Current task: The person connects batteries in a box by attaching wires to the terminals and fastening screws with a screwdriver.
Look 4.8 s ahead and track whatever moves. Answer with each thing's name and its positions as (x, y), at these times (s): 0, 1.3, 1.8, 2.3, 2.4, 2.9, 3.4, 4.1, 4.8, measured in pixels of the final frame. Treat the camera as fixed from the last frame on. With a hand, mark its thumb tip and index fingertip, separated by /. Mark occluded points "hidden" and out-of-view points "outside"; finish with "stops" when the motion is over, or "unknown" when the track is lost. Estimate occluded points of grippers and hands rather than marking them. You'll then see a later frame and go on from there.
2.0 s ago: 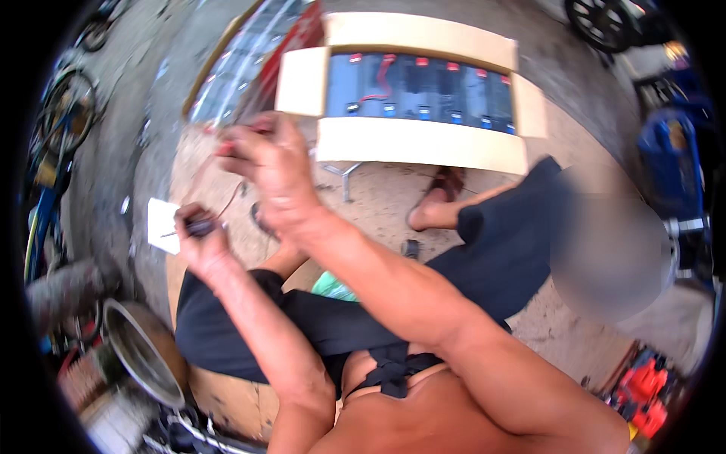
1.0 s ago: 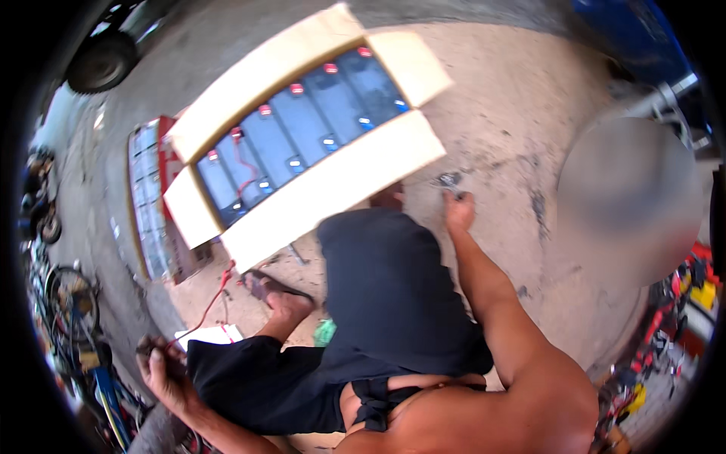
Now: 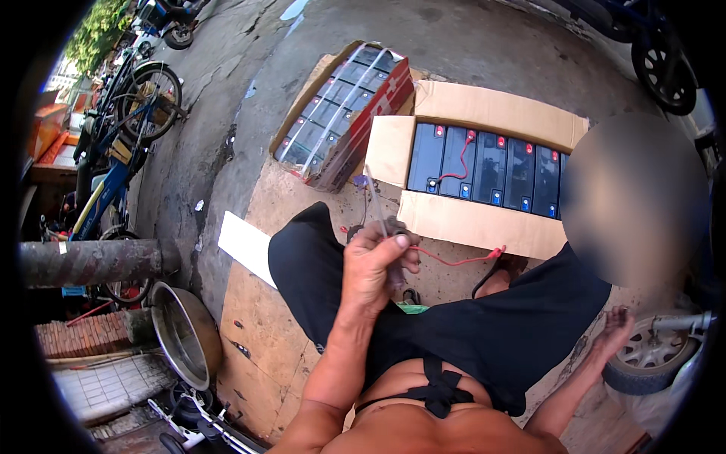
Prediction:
screwdriver with dark handle: (385, 230) (398, 255) (399, 247) (415, 229) (397, 226) (402, 251) (419, 250) (429, 259) (456, 183)
red jumper wire: (451, 262) (425, 259) (421, 254) (437, 253) (432, 259) (467, 201) (512, 256) (507, 253) (513, 196)
small terminal screw: hidden (414, 257) (411, 255) hidden hidden hidden (458, 200) (452, 228) (465, 186)
left hand: (405, 236)/(403, 229) (407, 256)/(416, 256) (408, 256)/(417, 255) (417, 246)/(421, 230) (407, 240)/(406, 222) (403, 279)/(395, 250) (411, 277)/(409, 251) (424, 271)/(424, 258) (452, 182)/(450, 175)
right hand: (627, 311)/(623, 306) (422, 269)/(423, 258) (420, 264)/(420, 256) (438, 242)/(438, 239) (451, 225)/(451, 221) (472, 187)/(471, 176) (461, 203)/(463, 191) (459, 229)/(458, 221) (469, 191)/(466, 184)

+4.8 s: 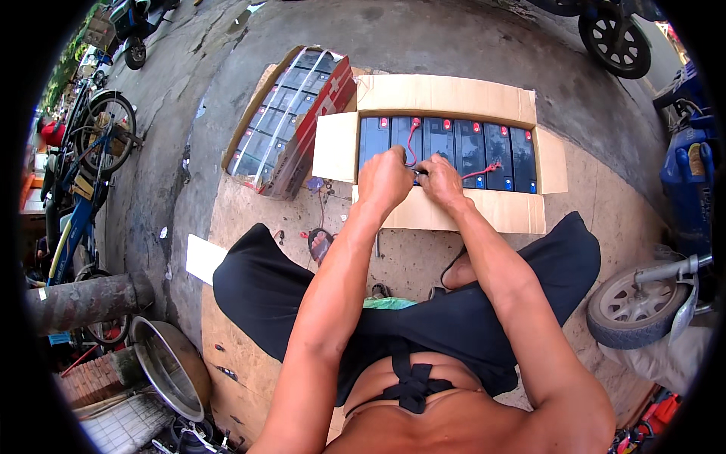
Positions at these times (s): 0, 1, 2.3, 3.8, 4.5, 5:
red jumper wire: (467, 175) (467, 168) (467, 174) (468, 172) (461, 140) (449, 164)
left hand: (402, 167)/(400, 161) (441, 155)/(431, 147) (427, 153)/(420, 147) (436, 160)/(432, 151) (422, 168)/(422, 160) (404, 166)/(410, 164)
right hand: (422, 176)/(419, 169) (424, 167)/(428, 159) (417, 158)/(422, 152) (420, 164)/(423, 155) (443, 165)/(446, 157) (454, 142)/(469, 142)

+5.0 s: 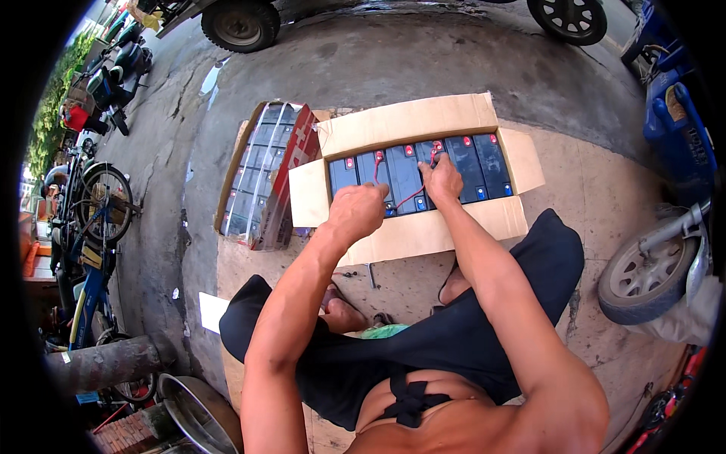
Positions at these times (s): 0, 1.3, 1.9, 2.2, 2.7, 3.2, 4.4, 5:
screwdriver with dark handle: hidden (240, 221) (316, 243) (334, 237) (396, 266) (363, 246) (348, 175) (381, 161)
small terminal screw: hidden hidden (510, 266) (499, 260) (437, 225) (377, 227) hidden hidden
left hand: (373, 203)/(379, 199) (249, 206)/(258, 220) (305, 208)/(315, 225) (353, 226)/(351, 221) (430, 240)/(431, 217) (373, 235)/(365, 218) (373, 181)/(373, 178) (398, 163)/(397, 159)
right hand: (424, 165)/(439, 161) (550, 229)/(552, 227) (506, 269)/(513, 268) (536, 263)/(532, 266) (451, 217)/(444, 217) (386, 216)/(380, 219) (413, 149)/(416, 145) (404, 157)/(398, 151)

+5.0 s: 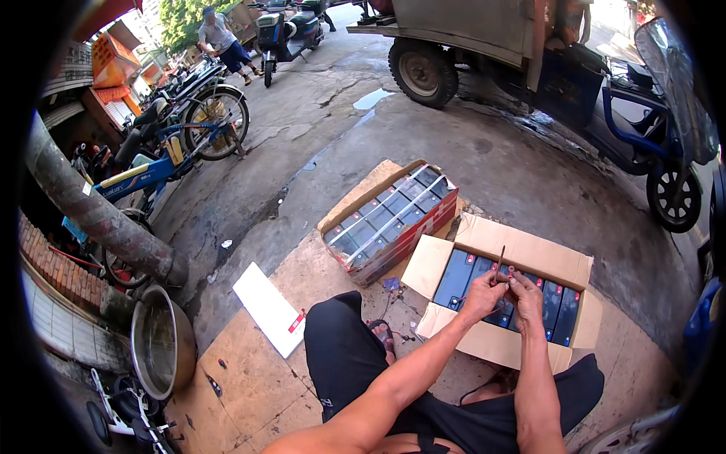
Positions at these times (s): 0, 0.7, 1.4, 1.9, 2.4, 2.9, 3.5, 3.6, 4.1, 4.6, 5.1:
screwdriver with dark handle: (497, 272) (488, 269) (494, 267) (473, 266) (459, 302) (469, 305) (472, 294) (479, 287) (501, 276) (505, 276) (521, 272)
left hand: (508, 282)/(509, 278) (501, 282)/(502, 280) (496, 279)/(495, 277) (482, 286)/(481, 280) (454, 322)/(452, 311) (463, 321)/(462, 311) (472, 300)/(471, 291) (479, 291)/(477, 282) (500, 275)/(499, 269) (503, 274)/(502, 268) (525, 260)/(527, 260)

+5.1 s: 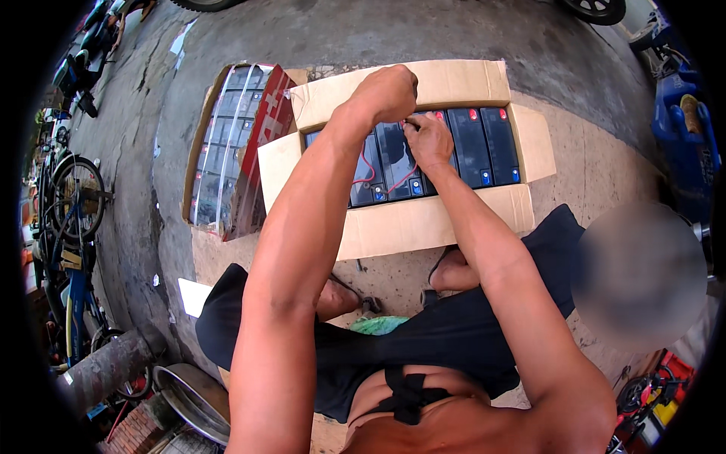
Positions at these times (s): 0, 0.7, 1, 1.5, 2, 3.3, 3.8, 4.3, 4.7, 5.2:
red jumper wire: (412, 170) (413, 171) (416, 162) (416, 162) (416, 162) (407, 163) stops
left hand: (402, 102)/(408, 100) (407, 105)/(415, 106) (417, 100)/(418, 95) (433, 78)/(406, 67) (413, 85)/(405, 76) (422, 93)/(417, 77) (406, 94)/(403, 85) (405, 97)/(399, 90) (407, 86)/(393, 80) (413, 87)/(407, 78)
right hand: (409, 125)/(409, 121) (409, 126)/(412, 120) (406, 112)/(405, 103) (402, 103)/(410, 94) (406, 103)/(411, 98) (408, 154)/(417, 127) stops

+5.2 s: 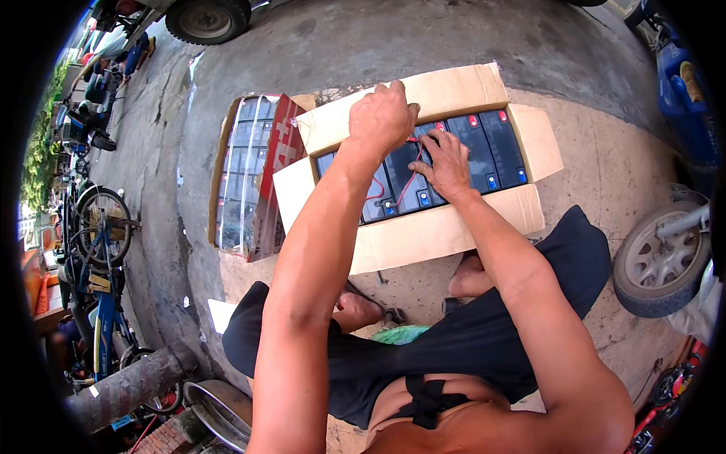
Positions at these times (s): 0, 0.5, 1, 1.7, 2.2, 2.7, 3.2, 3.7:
screwdriver with dark handle: hidden hidden hidden hidden hidden (249, 118) (370, 296) (424, 350)
left hand: (406, 103)/(400, 95) (404, 110)/(401, 102) (402, 126)/(403, 118) (392, 122)/(389, 118) (405, 128)/(403, 124) (254, 138)/(246, 132) (372, 311)/(372, 308) (422, 360)/(421, 352)
right hand: (413, 165)/(424, 138) (412, 165)/(423, 138) (412, 165)/(422, 137) (412, 165)/(422, 137) (413, 165)/(422, 137) (454, 51)/(460, 45) (498, 311)/(495, 313) (530, 346)/(530, 342)

